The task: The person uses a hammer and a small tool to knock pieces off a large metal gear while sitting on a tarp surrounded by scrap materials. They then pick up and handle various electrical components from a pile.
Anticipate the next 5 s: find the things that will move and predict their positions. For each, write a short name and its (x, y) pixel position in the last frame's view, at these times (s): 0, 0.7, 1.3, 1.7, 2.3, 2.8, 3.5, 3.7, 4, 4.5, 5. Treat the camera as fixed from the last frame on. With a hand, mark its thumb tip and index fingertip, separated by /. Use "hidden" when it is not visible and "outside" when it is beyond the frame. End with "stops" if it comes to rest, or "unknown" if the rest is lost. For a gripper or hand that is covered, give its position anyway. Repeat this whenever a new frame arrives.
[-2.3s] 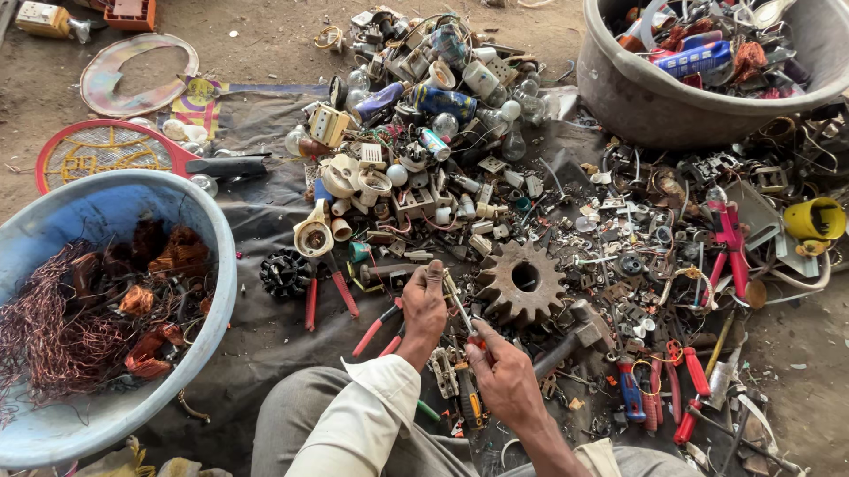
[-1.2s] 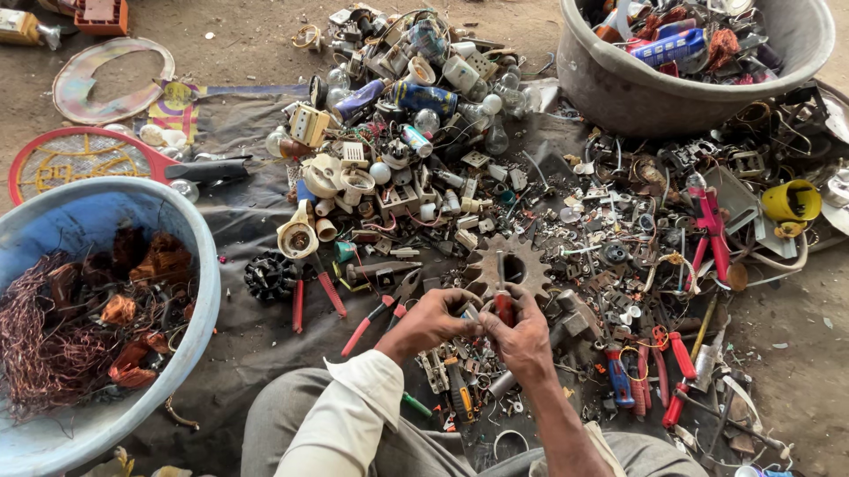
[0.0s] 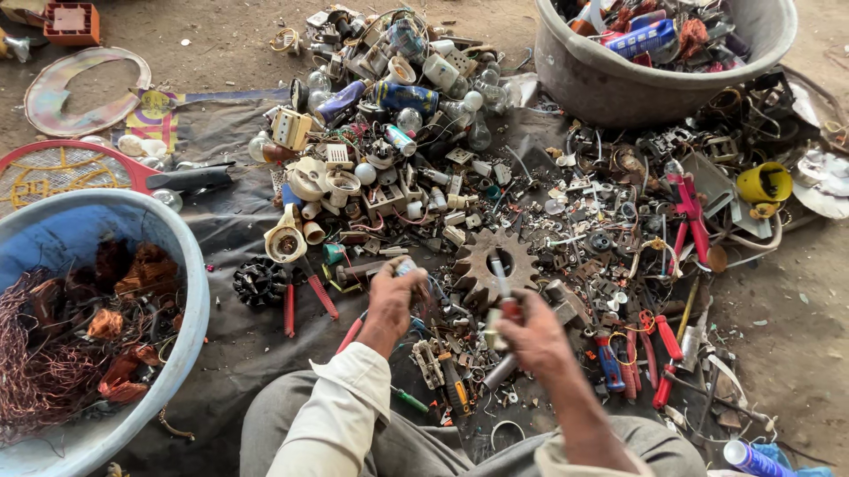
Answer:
red-handled screwdriver: (508, 302) (477, 378) (471, 394) stops
small metal electrical component: (406, 269) (450, 277) (477, 311) (478, 317) (418, 279) (451, 309) (474, 320) (474, 324) (378, 264) (417, 287) (432, 285)
left hand: (422, 271)/(411, 257) (446, 276)/(451, 269) (487, 307)/(475, 297) (469, 296)/(481, 309) (398, 252)/(419, 269) (429, 277)/(459, 297) (461, 299)/(490, 318) (461, 295)/(471, 321) (358, 247)/(381, 257) (398, 255)/(424, 267) (432, 272)/(431, 262)
right hand: (499, 323)/(507, 299) (491, 375)/(495, 344) (486, 325)/(477, 326) (501, 315)/(488, 321) (480, 364)/(476, 377) (466, 330)/(459, 328) (497, 314)/(489, 316) (496, 316)/(490, 322) (482, 360)/(481, 366) (638, 369)/(641, 349) (594, 284)/(595, 267)

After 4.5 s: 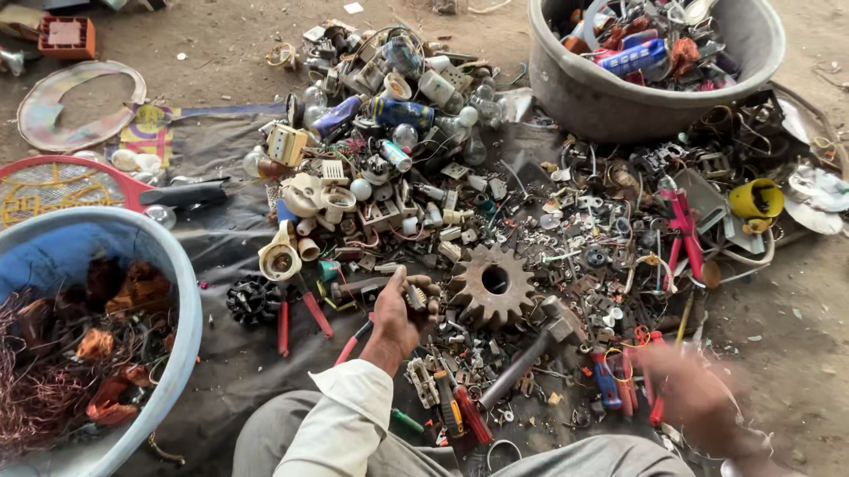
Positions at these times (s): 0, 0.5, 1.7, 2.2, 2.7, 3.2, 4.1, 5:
yellow and black screwdriver: (448, 404) (448, 404) (453, 392) (444, 398) (465, 382) (461, 394) (436, 404) (436, 404)
small metal electrical component: (417, 298) (431, 296) (424, 275) (471, 286) stops
left hand: (397, 267)/(423, 278) (432, 283)/(431, 273) (433, 276)/(428, 266) (473, 293)/(477, 282) (453, 278)/(445, 273) (424, 304)/(406, 296) (491, 262)/(488, 266) (502, 271)/(493, 278)
right hand: (638, 382)/(640, 362) (593, 296)/(594, 279) (449, 417)/(464, 397) (434, 426)/(436, 397) (451, 423)/(452, 403) (455, 435)/(450, 425) (424, 437)/(411, 410) (508, 354)/(535, 328)

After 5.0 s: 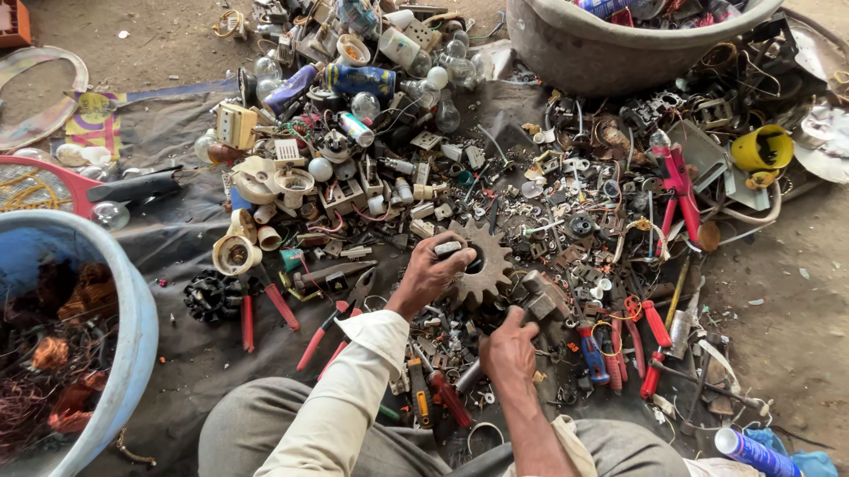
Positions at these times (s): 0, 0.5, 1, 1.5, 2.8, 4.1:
steel hammer: (528, 315) (526, 318) (503, 268) (601, 256) (513, 319) (508, 318)
short steel chisel: (447, 248) (447, 252) (448, 252) (451, 256) (423, 237) (410, 244)
left hand: (473, 251)/(466, 259) (470, 257)/(464, 262) (468, 260)/(466, 258) (472, 263)/(465, 267) (448, 229)/(452, 245) (437, 239)/(437, 248)
right hand: (490, 335)/(519, 306) (511, 332)/(509, 326) (501, 321)/(514, 272) (520, 322)/(534, 304) (500, 345)/(497, 348) (496, 330)/(495, 340)

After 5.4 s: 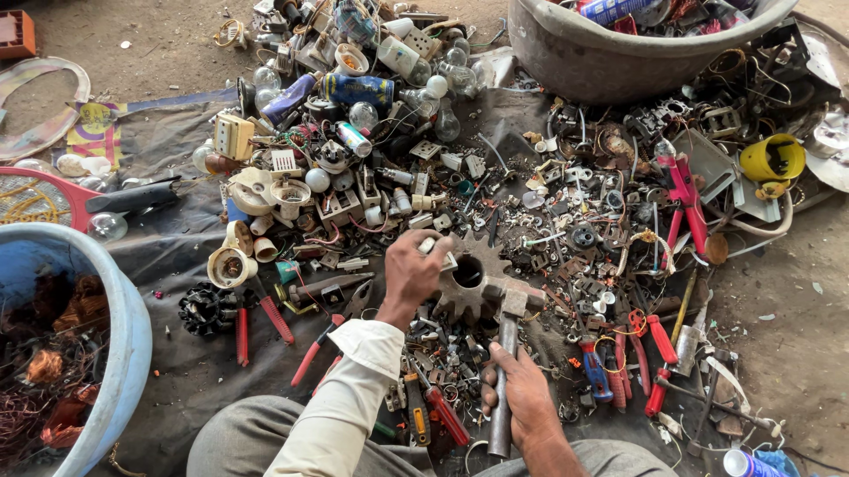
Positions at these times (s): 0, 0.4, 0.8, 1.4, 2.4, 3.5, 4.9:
steel hammer: (509, 331) (508, 331) (509, 331) (507, 329) (508, 329) (490, 315) (507, 303)
small metal electrical component: (448, 261) (452, 283) (455, 295) (450, 276) (461, 295) hidden (472, 297)
short steel chisel: (426, 245) hidden hidden hidden (447, 307) (444, 305) (440, 273)
left hand: (447, 242)/(442, 244) (459, 293)/(450, 277) (468, 312)/(459, 282) (456, 286)/(443, 274) (463, 308)/(450, 288) (460, 310)/(440, 279) (460, 260)/(462, 274)
right hand: (496, 346)/(493, 351) (496, 347)/(493, 349) (494, 346)/(493, 351) (492, 345)/(490, 348) (492, 344)/(490, 342) (487, 359)/(513, 327) (495, 350)/(508, 325)

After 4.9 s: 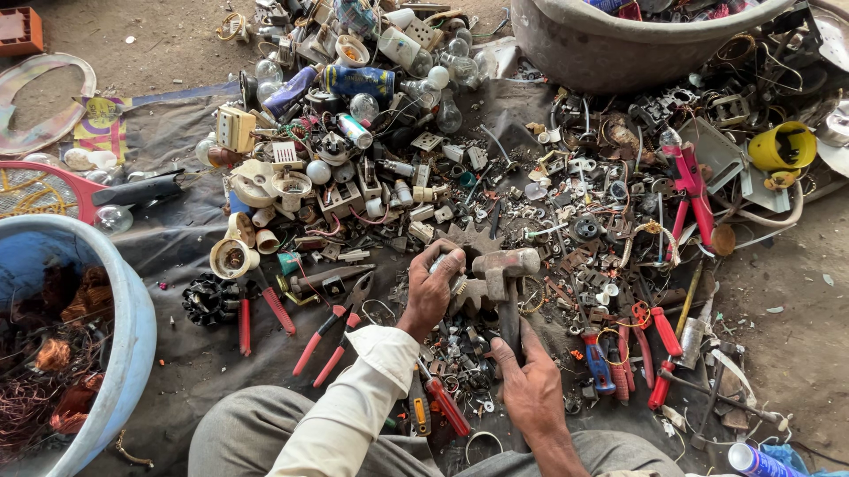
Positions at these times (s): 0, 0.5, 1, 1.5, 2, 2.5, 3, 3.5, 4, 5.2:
steel hammer: (507, 294) (507, 294) (509, 294) (508, 296) (507, 296) (509, 296) (520, 277) (684, 293) (797, 382) (649, 308)
short steel chisel: (439, 264) (446, 265) (454, 265) (452, 265) (449, 263) (454, 263) (462, 269) (468, 273) (472, 273) (472, 282)
left hand: (459, 251)/(462, 265) (470, 256)/(470, 267) (479, 261)/(473, 265) (476, 259)/(472, 266) (473, 257)/(472, 264) (478, 258)/(474, 266) (483, 271)/(482, 263) (490, 272)/(476, 280) (489, 274)/(474, 284) (487, 285)/(477, 289)
right hand: (495, 340)/(509, 316) (494, 342)/(511, 316) (498, 341)/(508, 315) (495, 342)/(506, 315) (496, 343)/(507, 315) (498, 343)/(500, 322) (523, 345)/(535, 295) (595, 361)/(611, 334) (655, 373)/(662, 323) (561, 357)/(563, 350)

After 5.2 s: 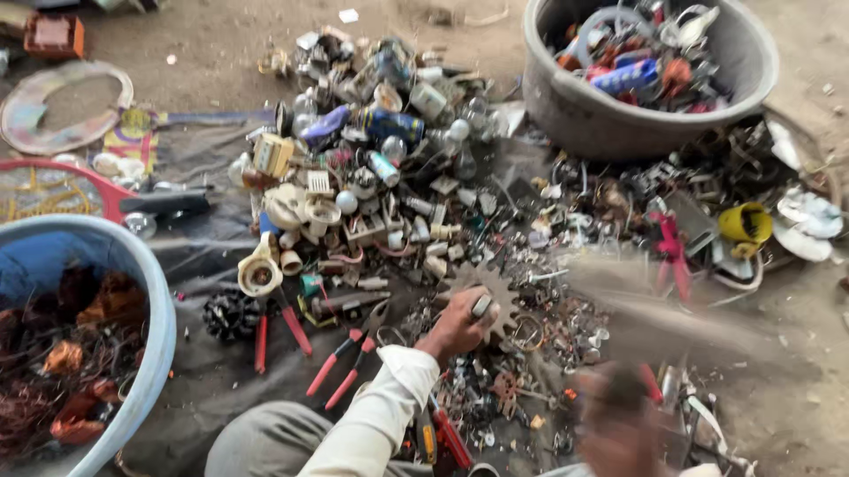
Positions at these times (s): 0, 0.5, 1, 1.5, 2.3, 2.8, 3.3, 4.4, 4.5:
steel hammer: (643, 338) (778, 423) (796, 382) (562, 349) (521, 340) (550, 342) (756, 361) (794, 448) (762, 433)
short steel chisel: (482, 306) (477, 305) (468, 294) (466, 293) (457, 288) (470, 301) (478, 303) (475, 312) (477, 311)
left hand: (496, 310)/(486, 313) (493, 307)/(483, 314) (486, 299)/(484, 304) (487, 298)/(492, 286) (480, 291)/(485, 293) (488, 301)/(487, 302) (489, 311)/(495, 299) (487, 315)/(492, 307) (488, 318)/(492, 309)
right hand: (565, 380)/(564, 373) (678, 389)/(654, 375) (675, 397)/(658, 373) (546, 397)/(554, 363) (510, 378)/(501, 372) (544, 396)/(570, 350) (671, 413)/(639, 404) (532, 387)/(546, 368) (517, 391)/(532, 376)

